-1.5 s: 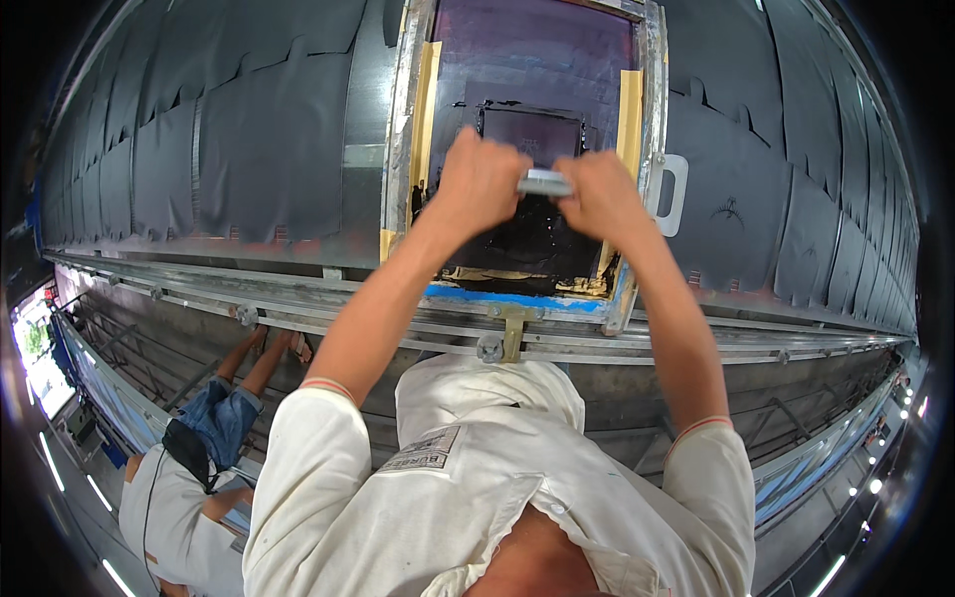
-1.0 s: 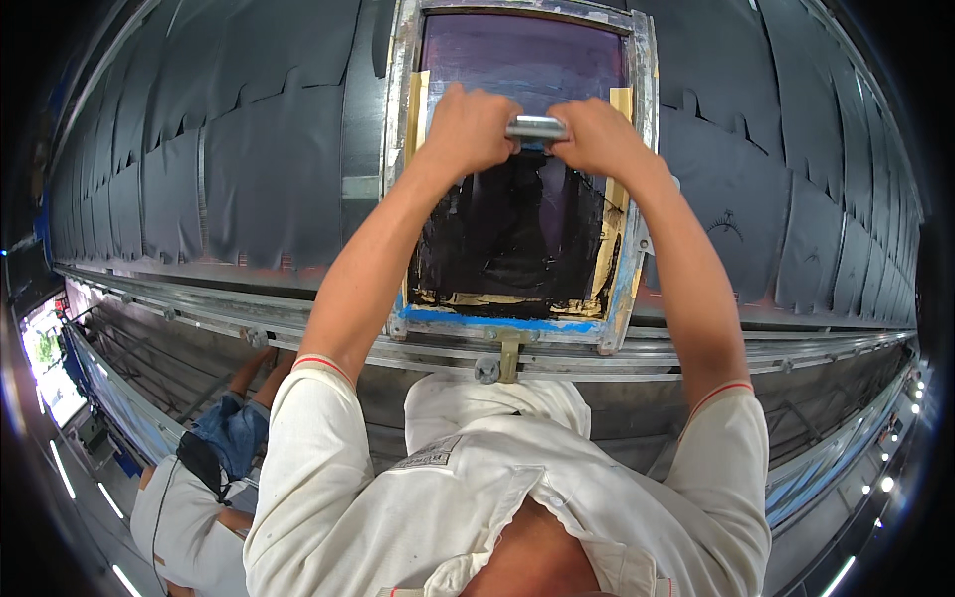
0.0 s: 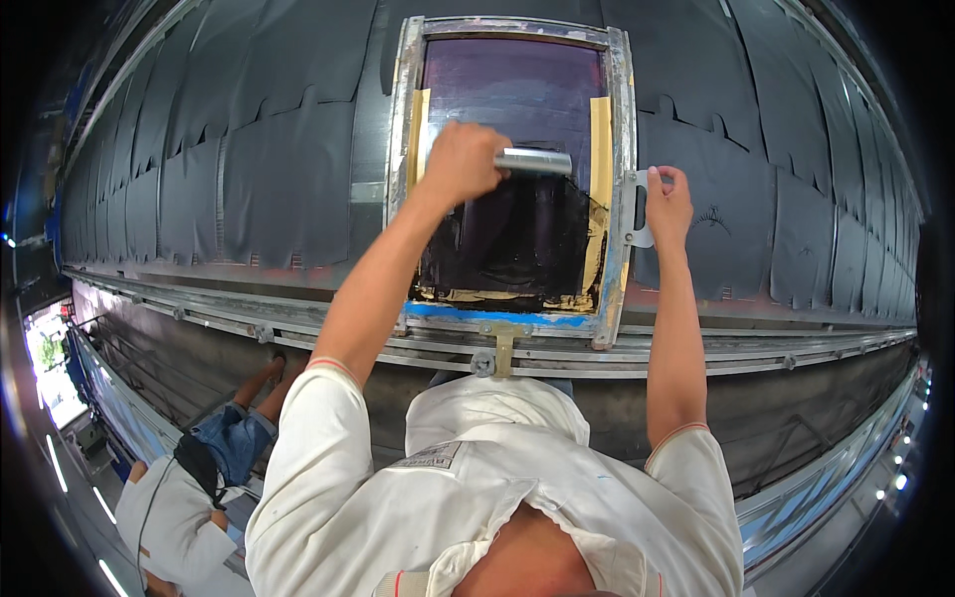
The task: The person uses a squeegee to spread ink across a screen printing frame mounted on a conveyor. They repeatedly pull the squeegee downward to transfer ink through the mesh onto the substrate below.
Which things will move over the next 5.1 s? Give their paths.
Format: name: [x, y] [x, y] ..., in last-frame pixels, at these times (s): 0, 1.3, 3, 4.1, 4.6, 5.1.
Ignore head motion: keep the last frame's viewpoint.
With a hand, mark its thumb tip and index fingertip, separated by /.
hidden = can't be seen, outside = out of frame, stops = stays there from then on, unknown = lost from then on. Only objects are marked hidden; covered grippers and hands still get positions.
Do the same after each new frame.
metal squeegee with blue blade: [522, 160] [502, 307] [522, 113] [507, 223] [470, 259] [499, 239]
aluminium screen printing frame: [513, 176] [510, 166] [506, 151] [514, 156] [495, 148] [505, 142]
left hand: [501, 174]/[499, 162] [476, 316]/[498, 296] [504, 128]/[510, 111] [468, 230]/[501, 208] [443, 268]/[467, 246] [468, 248]/[487, 228]
right hand: [649, 168]/[653, 170] [656, 156]/[651, 160] [543, 135]/[549, 123] [667, 152]/[666, 161] [653, 144]/[646, 149] [665, 155]/[663, 159]

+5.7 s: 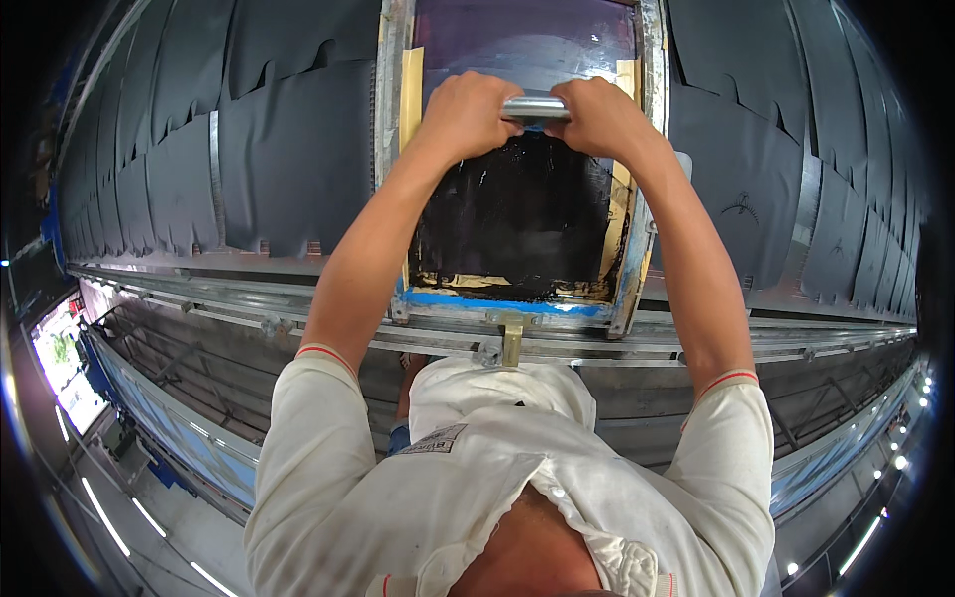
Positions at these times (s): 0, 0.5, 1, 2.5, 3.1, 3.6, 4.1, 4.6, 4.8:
metal squeegee with blue blade: [531, 109] [531, 161] [533, 116] [507, 249] [535, 126] [534, 197] [537, 99] [528, 210] [521, 230]
left hand: [514, 131]/[513, 118] [507, 174]/[508, 166] [515, 136]/[513, 123] [484, 250]/[500, 237] [509, 141]/[506, 127] [508, 198]/[513, 188] [512, 115]/[511, 104] [504, 211]/[507, 205] [496, 234]/[499, 226]
right hand: [553, 133]/[560, 116] [551, 180]/[557, 163] [555, 140]/[559, 124] [675, 138]/[668, 140] [619, 121]/[635, 106] [568, 203]/[566, 187] [561, 123]/[571, 111] [553, 218]/[557, 205] [558, 236]/[575, 200]

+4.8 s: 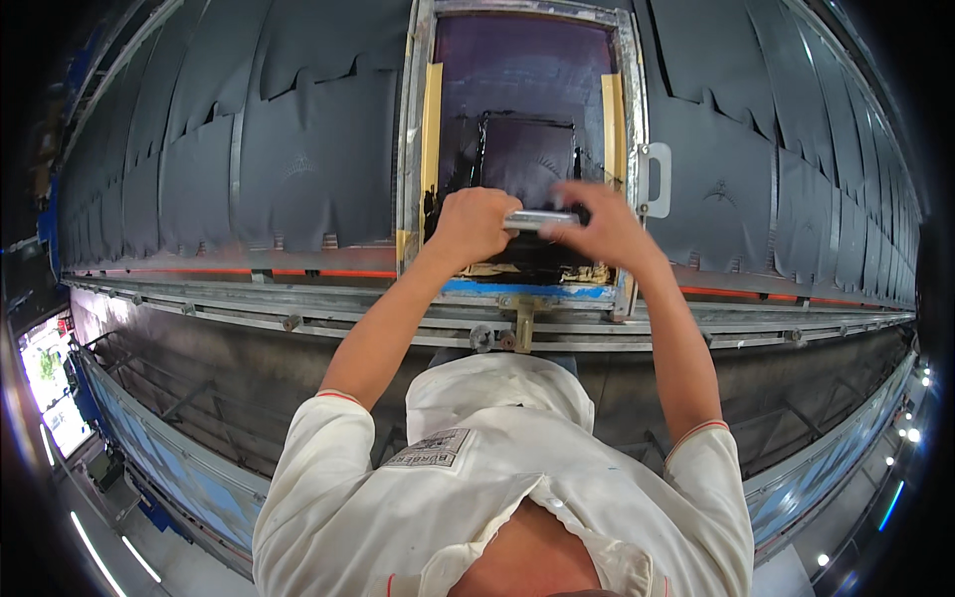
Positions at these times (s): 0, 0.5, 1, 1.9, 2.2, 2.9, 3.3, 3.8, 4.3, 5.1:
metal squeegee with blue blade: [531, 221] [534, 182] [326, 232] [327, 124] [328, 212] [334, 121] [327, 231] [328, 130] [242, 241] [214, 173]
aluminium screen printing frame: [524, 155] [527, 154] [349, 151] [329, 160] [329, 160] [329, 160] [329, 160] [352, 158] [263, 165] [227, 180]
left hand: [510, 226]/[512, 219] [498, 193]/[524, 174] [314, 236]/[320, 222] [319, 138]/[315, 133] [316, 214]/[310, 211] [322, 137]/[319, 131] [314, 232]/[311, 227] [318, 141]/[323, 130] [239, 250]/[237, 233] [207, 187]/[208, 177]
right hand: [563, 220]/[575, 192] [660, 140]/[664, 149] [472, 113]/[481, 121] [338, 134]/[348, 122] [342, 214]/[344, 204] [346, 133]/[352, 124] [334, 235]/[341, 217] [446, 125]/[458, 129] [332, 123]/[344, 130] [218, 158]/[235, 148]

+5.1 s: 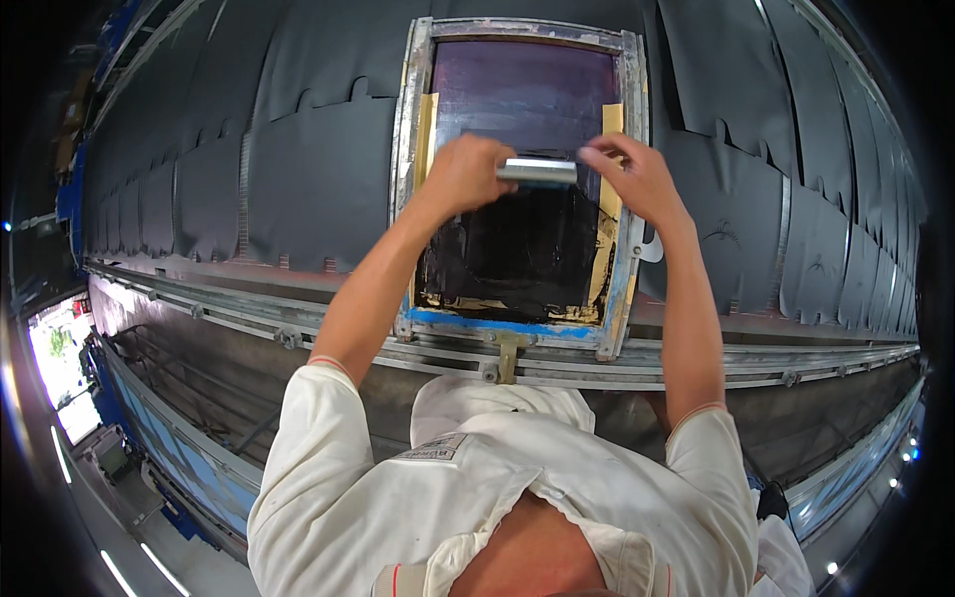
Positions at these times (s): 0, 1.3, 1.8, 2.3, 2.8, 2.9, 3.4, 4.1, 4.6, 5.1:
metal squeegee with blue blade: [528, 170] [532, 138] [518, 265] [524, 166] [506, 282] [501, 299] [510, 286] [527, 133] [522, 203] [531, 130]
left hand: [508, 187]/[507, 171] [514, 155]/[514, 138] [499, 268]/[502, 253] [499, 179]/[515, 161] [478, 296]/[500, 275] [473, 312]/[495, 292] [477, 293]/[502, 276] [512, 152]/[511, 133] [501, 215]/[506, 199] [515, 147]/[513, 128]
right hand: [588, 160]/[599, 154] [548, 159]/[552, 147] [530, 270]/[536, 248] [653, 174]/[655, 183] [652, 168]/[650, 174] [646, 166]/[644, 170] [660, 167]/[659, 170] [546, 157]/[551, 140] [543, 220]/[548, 204] [549, 154]/[554, 139]

